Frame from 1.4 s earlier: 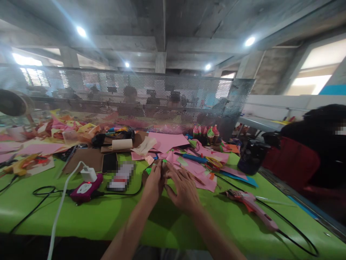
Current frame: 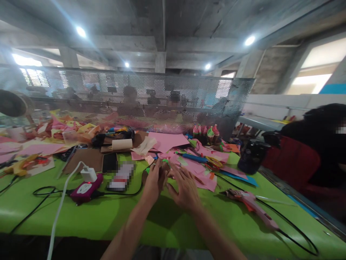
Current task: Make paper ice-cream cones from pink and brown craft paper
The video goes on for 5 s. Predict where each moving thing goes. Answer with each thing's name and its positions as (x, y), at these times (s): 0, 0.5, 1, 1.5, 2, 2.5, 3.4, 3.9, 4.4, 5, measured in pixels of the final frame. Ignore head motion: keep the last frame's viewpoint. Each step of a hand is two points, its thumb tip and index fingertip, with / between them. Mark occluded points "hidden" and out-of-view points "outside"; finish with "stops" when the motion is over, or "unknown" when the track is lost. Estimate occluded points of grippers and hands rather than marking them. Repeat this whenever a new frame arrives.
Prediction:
brown paper cone with pink swirl and green trim: (165, 162) (166, 163) (166, 163) (165, 163) (165, 163) (165, 163) (166, 163) (175, 165) (171, 167) (165, 164)
left hand: (164, 171)/(161, 158) (163, 171)/(161, 157) (161, 172)/(160, 157) (161, 175)/(162, 157) (160, 175)/(162, 157) (162, 175)/(161, 155) (162, 169)/(156, 154) (171, 177)/(169, 160) (171, 172)/(172, 170) (167, 168)/(168, 171)
right hand: (169, 183)/(167, 177) (169, 185)/(166, 180) (169, 185)/(166, 180) (170, 185)/(167, 179) (170, 185)/(166, 179) (170, 186)/(166, 180) (172, 177)/(171, 176) (172, 172)/(167, 171) (170, 175)/(164, 175) (171, 179)/(169, 176)

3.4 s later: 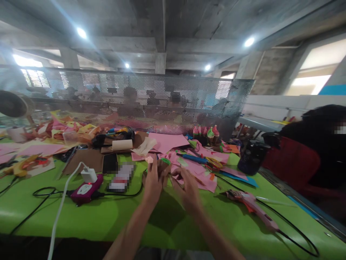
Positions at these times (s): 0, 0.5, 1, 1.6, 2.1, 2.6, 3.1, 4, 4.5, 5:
brown paper cone with pink swirl and green trim: (166, 164) (175, 165) (171, 168) (165, 164) stops
left hand: (162, 170)/(156, 155) (171, 178)/(169, 160) (171, 173)/(172, 171) (167, 169)/(168, 172) (166, 169)/(168, 171) (166, 169)/(167, 172) (168, 170)/(168, 173) stops
right hand: (172, 178)/(171, 177) (172, 173)/(167, 172) (170, 176)/(165, 176) (171, 180)/(169, 177) (168, 183)/(166, 179) (167, 185)/(166, 180) stops

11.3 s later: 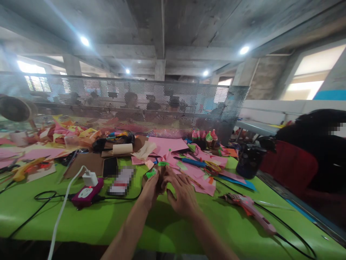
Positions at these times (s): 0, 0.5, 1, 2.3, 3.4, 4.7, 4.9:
brown paper cone with pink swirl and green trim: (163, 166) (163, 166) (162, 166) (163, 166) (170, 173) (174, 172) (174, 172)
right hand: (170, 190)/(164, 184) (171, 190)/(164, 184) (171, 190)/(165, 183) (171, 192)/(163, 185) (169, 180)/(169, 177) (174, 176)/(173, 177) (173, 177)/(174, 178)

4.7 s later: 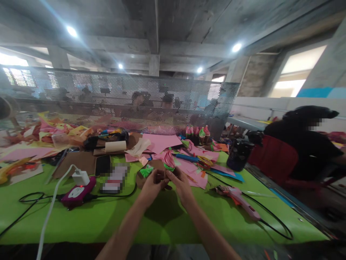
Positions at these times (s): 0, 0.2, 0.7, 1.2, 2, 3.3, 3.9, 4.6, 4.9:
right hand: (167, 171)/(167, 172) (167, 172)/(167, 173) (169, 170)/(170, 174) (169, 170)/(170, 174) (170, 169)/(173, 164) (173, 169)/(174, 170) stops

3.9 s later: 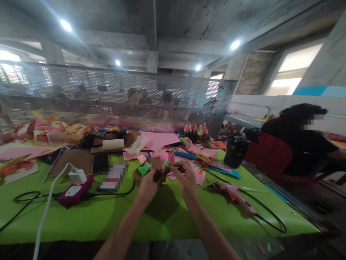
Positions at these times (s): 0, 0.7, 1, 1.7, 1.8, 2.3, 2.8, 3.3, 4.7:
brown paper cone with pink swirl and green trim: (168, 165) (168, 166) (168, 166) (167, 166) (167, 166) (167, 166) (158, 159) (156, 158) (154, 156)
left hand: (165, 178)/(163, 178) (164, 179)/(162, 179) (165, 178)/(164, 178) (167, 177)/(165, 177) (167, 177)/(165, 177) (166, 177)/(164, 177) (161, 169)/(159, 171) (160, 168)/(158, 171) (158, 165)/(158, 169)

